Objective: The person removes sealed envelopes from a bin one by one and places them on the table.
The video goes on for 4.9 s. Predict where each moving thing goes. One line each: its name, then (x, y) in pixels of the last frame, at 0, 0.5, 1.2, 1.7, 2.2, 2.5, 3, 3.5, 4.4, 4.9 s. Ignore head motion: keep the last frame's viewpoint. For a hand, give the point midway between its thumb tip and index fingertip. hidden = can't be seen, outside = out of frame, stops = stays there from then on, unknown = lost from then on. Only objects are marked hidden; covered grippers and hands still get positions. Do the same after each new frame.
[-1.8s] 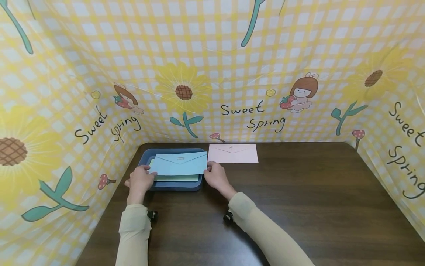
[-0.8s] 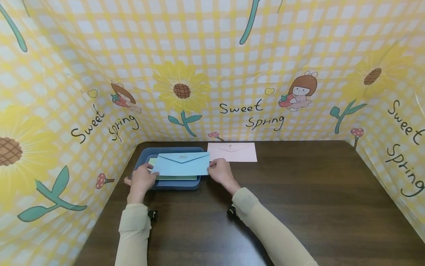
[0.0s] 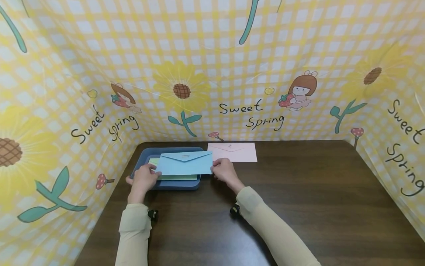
light blue envelope: (185, 163) (188, 163) (192, 163) (195, 164) (198, 165) (200, 164) (204, 164) (209, 164) (217, 164) (221, 163)
left hand: (153, 170) (155, 170) (159, 170) (163, 171) (165, 172) (165, 171) (137, 167) (128, 171) stops
right hand: (205, 166) (208, 167) (212, 166) (215, 167) (218, 168) (220, 168) (224, 168) (228, 167) (237, 166) (241, 165)

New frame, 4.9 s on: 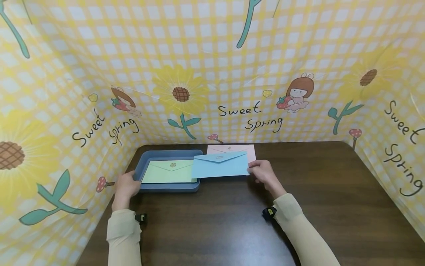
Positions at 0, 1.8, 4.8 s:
light blue envelope: (220, 165) (239, 162) (277, 156)
right hand: (241, 167) (258, 166) (297, 160)

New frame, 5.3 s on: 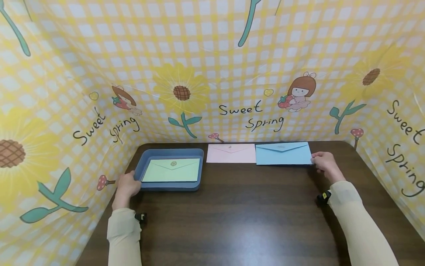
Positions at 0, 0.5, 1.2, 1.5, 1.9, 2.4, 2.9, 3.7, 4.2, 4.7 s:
right hand: (302, 158) (304, 158) (305, 157) (306, 157) (294, 159) (284, 167) (284, 166) (283, 165) (266, 158) (252, 163)

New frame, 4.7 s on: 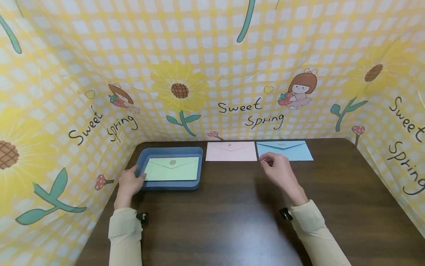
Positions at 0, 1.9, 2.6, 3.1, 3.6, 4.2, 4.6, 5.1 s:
right hand: (252, 161) (197, 184) (184, 171) (184, 170) (183, 172) (182, 178) (181, 174) (181, 174)

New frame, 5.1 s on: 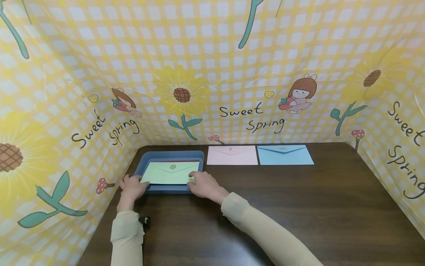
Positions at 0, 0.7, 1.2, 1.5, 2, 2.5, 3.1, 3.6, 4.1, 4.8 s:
light green envelope: (171, 173) (172, 173) (172, 174) (172, 172) (174, 171) (177, 170) (179, 170) (179, 170) (181, 170) (184, 170)
left hand: (139, 178) (138, 180) (138, 180) (138, 179) (139, 178) (143, 177) (144, 177) (145, 177) (146, 177) (148, 177)
right hand: (182, 178) (182, 175) (182, 174) (183, 172) (186, 173) (191, 173) (199, 168) (200, 172) (202, 169) (204, 170)

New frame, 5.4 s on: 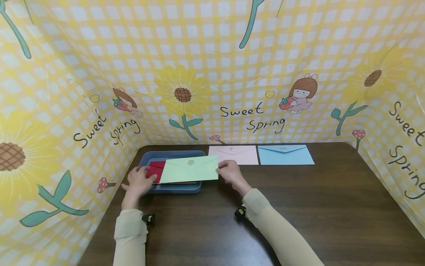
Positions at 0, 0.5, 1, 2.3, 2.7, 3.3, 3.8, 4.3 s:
light green envelope: (190, 169) (195, 169) (200, 171) (210, 172) (216, 171) (224, 170) (232, 169) (234, 171)
left hand: (147, 172) (141, 172) (142, 175) (141, 181) stops
right hand: (210, 168) (215, 168) (220, 171) (230, 172) (236, 172) (244, 171) (251, 170) (254, 172)

